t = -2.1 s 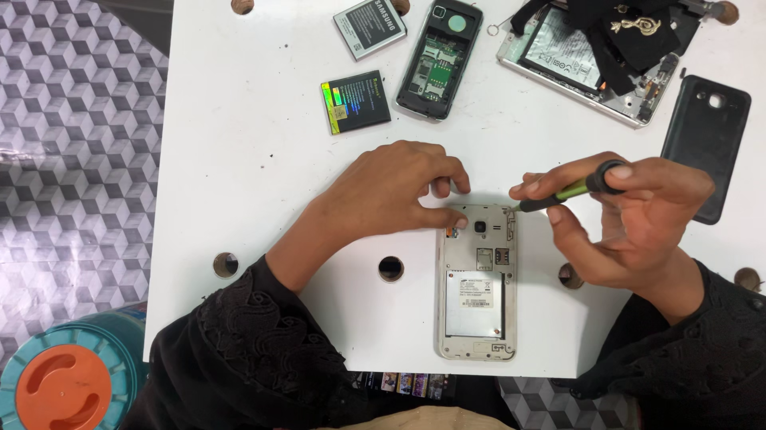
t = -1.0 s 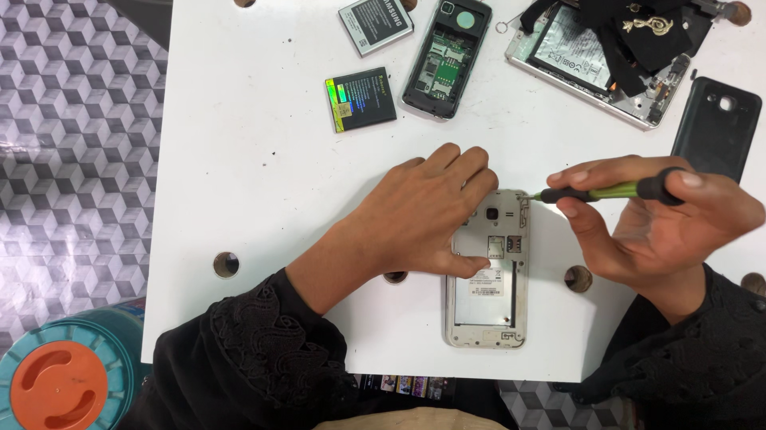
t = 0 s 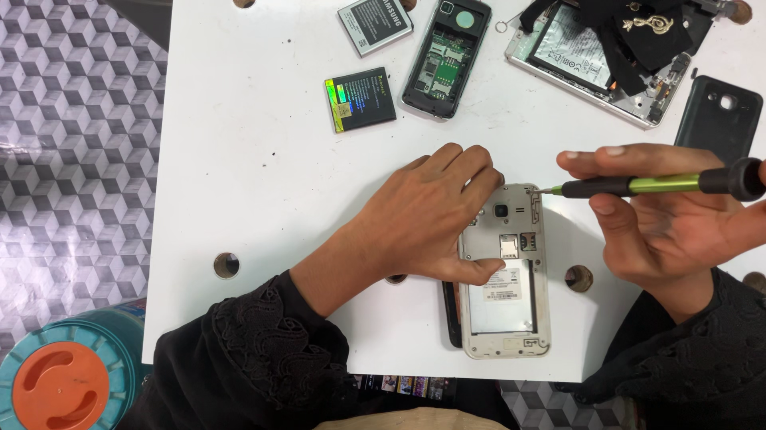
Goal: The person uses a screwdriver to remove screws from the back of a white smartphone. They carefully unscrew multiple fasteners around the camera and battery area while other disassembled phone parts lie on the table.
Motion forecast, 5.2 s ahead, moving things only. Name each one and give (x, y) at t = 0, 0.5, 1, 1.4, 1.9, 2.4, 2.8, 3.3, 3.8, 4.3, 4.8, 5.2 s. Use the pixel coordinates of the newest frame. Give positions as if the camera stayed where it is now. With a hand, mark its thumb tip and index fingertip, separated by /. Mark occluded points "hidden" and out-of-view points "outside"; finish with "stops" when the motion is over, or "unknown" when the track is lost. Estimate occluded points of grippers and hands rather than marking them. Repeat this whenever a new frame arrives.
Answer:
green and black screwdriver: (649, 185) (592, 177) (592, 178) (594, 177) (592, 180) (594, 183) (597, 186) (593, 186) (592, 190) (604, 186) (558, 179) (536, 177)
white smartphone with exposed back: (503, 271) (487, 273) (488, 272) (488, 273) (489, 272) (490, 273) (490, 273) (489, 274) (490, 273) (489, 272) (497, 267) (496, 266)
left hand: (502, 267)/(484, 182) (483, 267)/(470, 191) (483, 270)/(468, 192) (489, 273)/(478, 185) (486, 271)/(467, 193) (486, 272)/(467, 194) (486, 270)/(468, 194) (486, 271)/(467, 195) (487, 272)/(471, 192) (486, 271)/(472, 189) (487, 282)/(484, 173) (471, 277)/(489, 166)
right hand: (592, 185)/(701, 141) (563, 195)/(641, 154) (562, 213)/(644, 165) (568, 199)/(633, 161) (559, 196)/(626, 158) (560, 199)/(628, 158) (564, 201)/(634, 157) (560, 202)/(626, 164) (559, 205)/(624, 165) (569, 198)/(652, 155) (527, 189)/(613, 159) (511, 192)/(576, 156)

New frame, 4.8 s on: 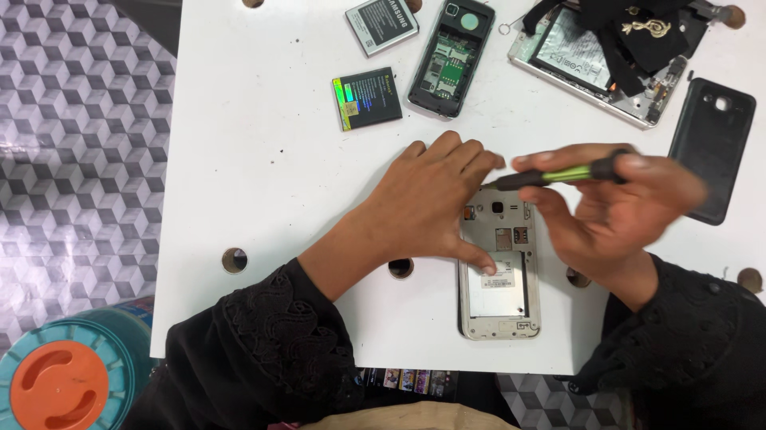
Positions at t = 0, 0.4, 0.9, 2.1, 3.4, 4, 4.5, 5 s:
green and black screwdriver: (560, 174) (539, 172) (532, 176) (533, 153) (521, 171) (519, 180) (508, 147) (517, 166)
left hand: (489, 278)/(486, 171) (473, 273)/(491, 164) (471, 275)/(482, 180) (470, 271)/(480, 174) stops
right hand: (529, 185)/(614, 153) (514, 187)/(578, 150) (506, 190)/(572, 152) (503, 176)/(582, 121) (507, 187)/(558, 148) (500, 199)/(566, 156) (505, 173)/(541, 120) (511, 198)/(564, 149)

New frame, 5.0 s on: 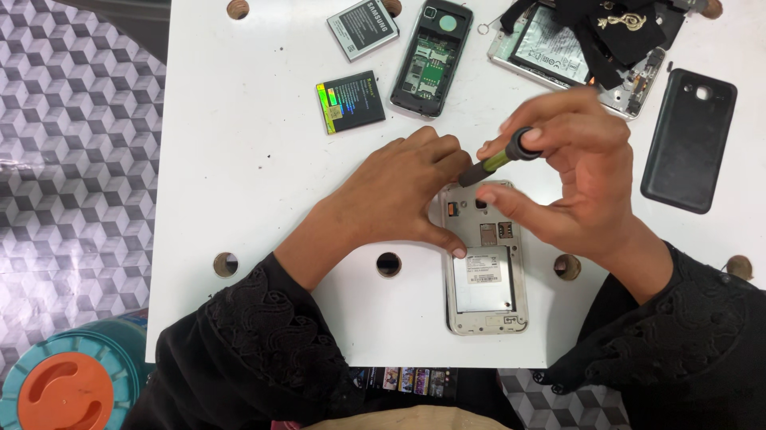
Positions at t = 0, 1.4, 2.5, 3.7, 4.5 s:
green and black screwdriver: (496, 160) (504, 153) (499, 153) (591, 136) (520, 205)
left hand: (459, 261)/(461, 177) (439, 185)/(452, 179) (442, 182)/(455, 176) (448, 203)/(444, 182) (445, 198)/(444, 163)
right hand: (493, 191)/(538, 140) (477, 177)/(539, 113) (484, 176)/(536, 124) (550, 151)/(637, 88) (494, 230)/(538, 179)

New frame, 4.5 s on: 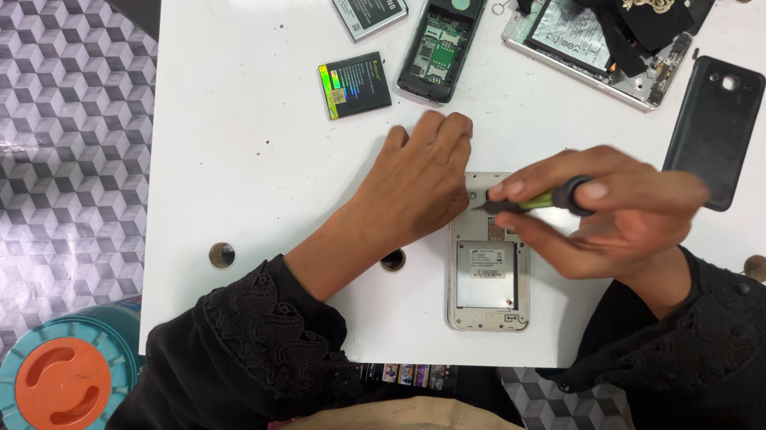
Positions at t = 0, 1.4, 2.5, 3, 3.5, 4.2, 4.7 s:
green and black screwdriver: (535, 201) (506, 242) (509, 241) (499, 255) (504, 246) (503, 242) (518, 242)
left hand: (453, 190)/(454, 153) (455, 174)/(458, 158) (466, 173)/(465, 158) (463, 173)/(466, 156) (472, 179)/(468, 170) (462, 168)/(464, 153) (463, 158)/(455, 143)
right hand: (505, 226)/(557, 174) (493, 264)/(518, 235) (494, 264)/(518, 228) (494, 273)/(513, 265) (504, 268)/(530, 248) (510, 264)/(530, 239) (516, 264)/(539, 235)

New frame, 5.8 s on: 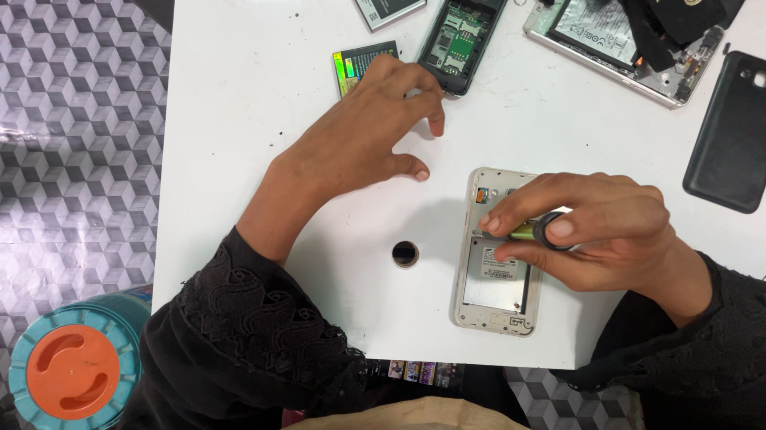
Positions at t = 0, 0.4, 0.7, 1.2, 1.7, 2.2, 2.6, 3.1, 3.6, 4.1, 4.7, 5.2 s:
left hand: (426, 182)/(431, 140) (413, 156)/(405, 142) (414, 152)/(404, 136) (405, 148)/(395, 137) (413, 145)/(413, 144) (409, 153)/(407, 139) (392, 135)/(377, 129) (382, 128)/(382, 133) (374, 124)/(398, 112) (460, 173)/(504, 171) (447, 164)/(469, 163) (450, 169)/(489, 169)
right hand: (510, 263)/(545, 220) (513, 263)/(544, 220) (495, 258)/(518, 215) (516, 254)/(526, 225) (499, 267)/(530, 222) (511, 259)/(536, 232) (530, 249)/(550, 219) (494, 262)/(529, 230) (529, 258)/(535, 237) (508, 255)/(540, 223) (518, 264)/(546, 239) (504, 269)/(535, 220)

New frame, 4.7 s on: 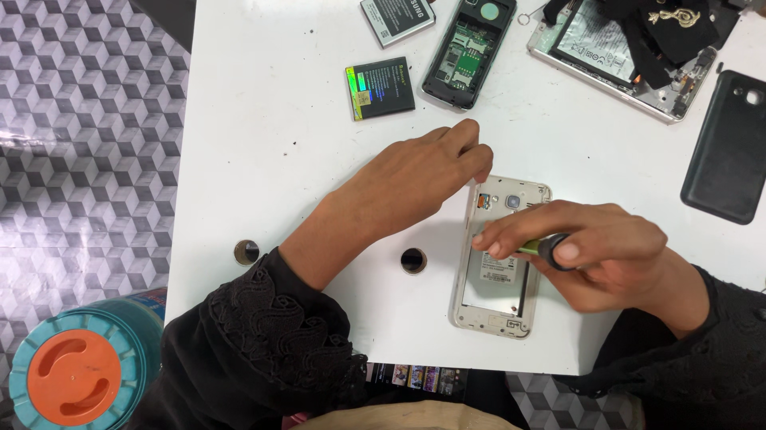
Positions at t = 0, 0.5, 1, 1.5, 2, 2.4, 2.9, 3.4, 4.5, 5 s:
green and black screwdriver: (528, 246) (526, 234) (539, 244) (706, 143) outside (666, 131) (661, 101) (674, 65) (612, 168) (601, 203)
black phone back cover: (730, 147) (730, 147) (730, 147) (730, 147) (746, 138) (673, 132) (601, 141) (582, 132) stops
left hand: (450, 173)/(471, 172) (452, 178)/(490, 178) (448, 177)/(491, 177) (441, 168)/(487, 168) (439, 165)/(486, 166) (474, 157)/(506, 145) (516, 145)/(522, 121) (565, 121)/(561, 124) (490, 202)/(495, 182) (470, 215)/(473, 201)
right hand: (519, 268)/(548, 243) (506, 273)/(538, 224) (515, 274)/(546, 233) (672, 130)/(712, 95) (703, 138)/(735, 120) (619, 155)/(627, 122) (639, 86)/(635, 83) (651, 89)/(671, 41) (550, 196)/(645, 154) (542, 239)/(616, 186)

